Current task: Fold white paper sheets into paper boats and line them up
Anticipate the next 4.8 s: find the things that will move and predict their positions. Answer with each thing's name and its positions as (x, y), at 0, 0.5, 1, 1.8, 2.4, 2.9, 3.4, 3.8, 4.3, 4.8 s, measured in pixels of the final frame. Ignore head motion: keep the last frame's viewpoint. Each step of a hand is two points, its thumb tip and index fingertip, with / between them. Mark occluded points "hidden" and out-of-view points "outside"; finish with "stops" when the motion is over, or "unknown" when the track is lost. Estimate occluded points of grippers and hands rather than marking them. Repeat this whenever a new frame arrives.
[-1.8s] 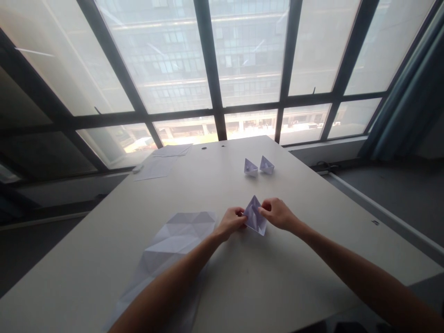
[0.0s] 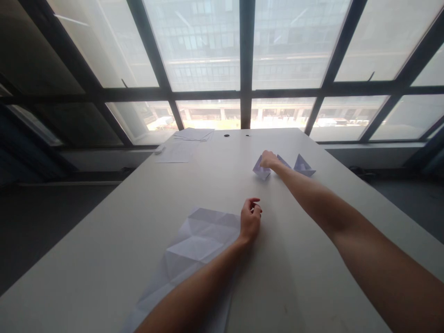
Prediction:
creased white paper sheet: (192, 264) (192, 264) (192, 264) (192, 264) (251, 248) (263, 249) (264, 246) (265, 242) (267, 230) (269, 226)
left hand: (259, 206)/(259, 200) (260, 207)/(261, 201) (271, 217)/(277, 217) (288, 216)/(294, 223) (267, 233)/(270, 221) (268, 246)/(269, 218) (262, 250)/(264, 214) (262, 242)/(263, 216) (257, 228)/(262, 222) (253, 216)/(250, 222)
right hand: (262, 166)/(263, 160) (276, 156)/(278, 156) (286, 217)/(288, 225) (275, 237)/(269, 231) (283, 229)/(279, 235) (276, 250)/(269, 220) (281, 244)/(275, 213) (283, 239)/(275, 218) (286, 226)/(276, 221) (296, 214)/(293, 220)

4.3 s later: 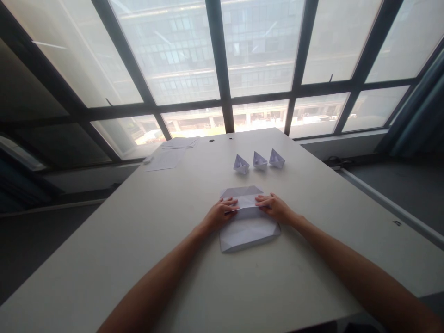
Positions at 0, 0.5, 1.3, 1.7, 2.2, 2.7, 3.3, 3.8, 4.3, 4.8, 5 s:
left hand: (236, 212)/(241, 208) (231, 201)/(230, 209) (243, 213)/(248, 203) (250, 225)/(252, 205) (246, 218)/(241, 200) (240, 211)/(235, 197) (249, 224)/(247, 203) (249, 224)/(249, 205) unknown
right hand: (260, 208)/(253, 206) (264, 195)/(265, 201) (265, 198)/(265, 186) (249, 216)/(246, 202) (252, 211)/(256, 195) (259, 205)/(264, 191) (251, 214)/(250, 199) (263, 202)/(269, 192) (264, 202)/(265, 192) (261, 203)/(254, 196) (257, 212)/(247, 206)

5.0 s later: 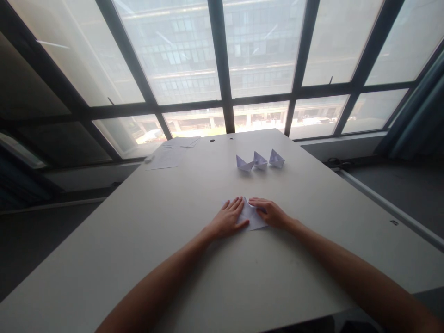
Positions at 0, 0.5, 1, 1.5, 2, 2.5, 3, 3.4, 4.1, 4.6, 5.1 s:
creased white paper sheet: (249, 215) (247, 218) (247, 220) (245, 220) (243, 217) (247, 218) (249, 219) (250, 219) (256, 219) stops
left hand: (249, 223)/(246, 201) (244, 214)/(246, 202) (245, 216)/(244, 201) (247, 217)/(244, 200) (234, 205)/(228, 193) (241, 212)/(251, 201) (246, 219)/(255, 207) (250, 228)/(254, 207) (250, 239)/(259, 216) (249, 228)/(259, 217) (247, 223)/(255, 208)
right hand: (257, 211)/(247, 204) (250, 225)/(243, 213) (257, 222)/(261, 225) (248, 222)/(242, 207) (250, 220)/(246, 206) (251, 218)/(247, 203) (253, 218)/(248, 204) (252, 221)/(248, 204) (258, 210)/(251, 202) (256, 206)/(251, 198) (255, 207)/(249, 200)

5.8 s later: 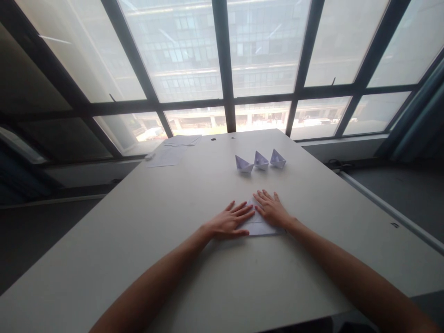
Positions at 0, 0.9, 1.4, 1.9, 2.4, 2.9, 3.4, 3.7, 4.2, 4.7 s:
creased white paper sheet: (256, 221) (256, 220) (256, 221) (242, 207) (242, 202) (244, 202) (245, 202) stops

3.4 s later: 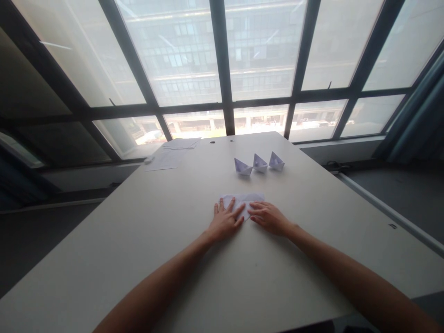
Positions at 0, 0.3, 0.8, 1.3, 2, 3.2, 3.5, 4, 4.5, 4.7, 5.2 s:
creased white paper sheet: (245, 205) (248, 206) (247, 207) (248, 207) (245, 208) (244, 210) (244, 210) (245, 210) (246, 213) stops
left hand: (244, 219)/(244, 205) (246, 222)/(251, 209) (246, 222)/(251, 212) (247, 221)/(252, 209) (247, 222)/(246, 206) (231, 209)/(233, 201) (232, 211)/(233, 201) (231, 208)/(231, 201) (234, 209)/(235, 209) (240, 214)/(241, 204) (242, 214)/(243, 203)
right hand: (252, 217)/(247, 213) (260, 207)/(257, 198) (262, 206)/(255, 199) (258, 217)/(249, 209) (249, 224)/(246, 206) (258, 209)/(255, 201) (258, 209)/(255, 201) (260, 209)/(259, 201) (260, 211)/(255, 201) (260, 212)/(254, 202) (256, 214)/(252, 201)

